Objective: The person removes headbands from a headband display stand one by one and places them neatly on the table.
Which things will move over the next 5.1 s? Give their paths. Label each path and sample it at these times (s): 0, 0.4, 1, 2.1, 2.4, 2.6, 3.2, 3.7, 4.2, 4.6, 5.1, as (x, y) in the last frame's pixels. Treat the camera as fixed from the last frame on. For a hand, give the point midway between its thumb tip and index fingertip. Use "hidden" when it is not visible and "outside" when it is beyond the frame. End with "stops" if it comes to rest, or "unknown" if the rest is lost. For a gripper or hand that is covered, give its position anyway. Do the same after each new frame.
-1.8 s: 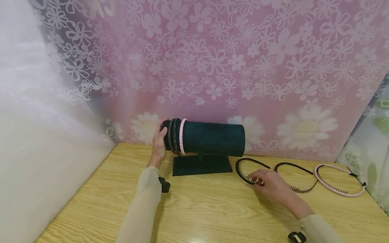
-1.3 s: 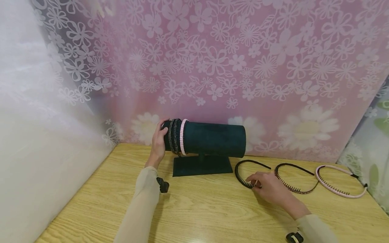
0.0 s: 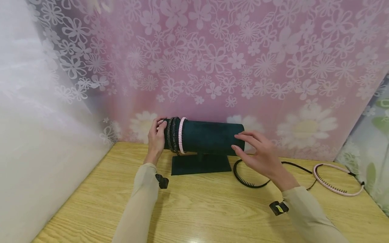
pink toothed headband: (181, 135) (181, 135) (181, 135) (180, 135) (180, 135) (179, 135) (181, 136) (181, 136) (182, 136) (186, 137) (191, 137)
right hand: (237, 143) (223, 137) (204, 131) (186, 131) (185, 130) (185, 129) (186, 126) (186, 129) (186, 129) (190, 130) (195, 130)

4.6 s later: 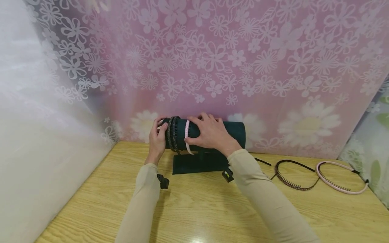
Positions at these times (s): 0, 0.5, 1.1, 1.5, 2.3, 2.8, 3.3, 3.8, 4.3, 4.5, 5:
pink toothed headband: (187, 136) (191, 136) (196, 137) (199, 136) (206, 138) (211, 138) (216, 138) (218, 139) (220, 138) (222, 138) (226, 139)
right hand: (190, 129) (195, 129) (199, 130) (202, 130) (209, 131) (214, 132) (219, 132) (220, 132) (223, 133) (225, 133) (229, 133)

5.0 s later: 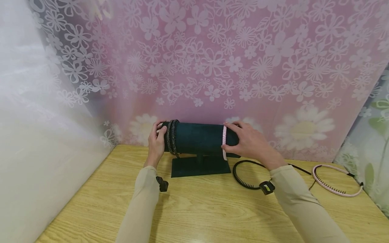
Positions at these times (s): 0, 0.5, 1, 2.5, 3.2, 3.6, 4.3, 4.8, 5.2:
pink toothed headband: (224, 141) (228, 141) (229, 141) (239, 141) (238, 139) (239, 138) (243, 137) (251, 138) (260, 144)
right hand: (227, 135) (231, 136) (232, 135) (240, 135) (242, 138) (243, 139) (248, 140) (256, 145) (267, 153)

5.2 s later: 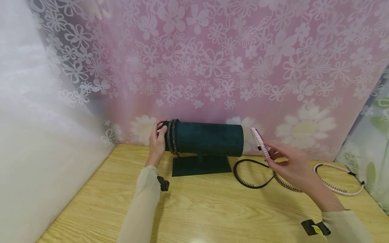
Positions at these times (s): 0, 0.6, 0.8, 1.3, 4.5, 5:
pink toothed headband: (261, 144) (278, 156) (283, 160) (295, 169) hidden hidden
right hand: (268, 153) (285, 165) (289, 168) (300, 175) unknown

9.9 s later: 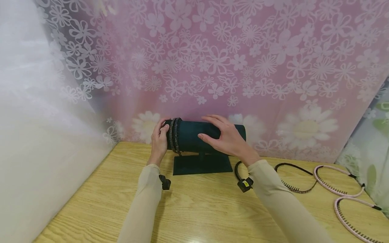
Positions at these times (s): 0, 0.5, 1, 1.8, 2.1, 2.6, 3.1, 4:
right hand: (204, 127) (193, 124) (188, 122) (183, 123) (182, 124) (181, 125) (182, 127) (183, 129)

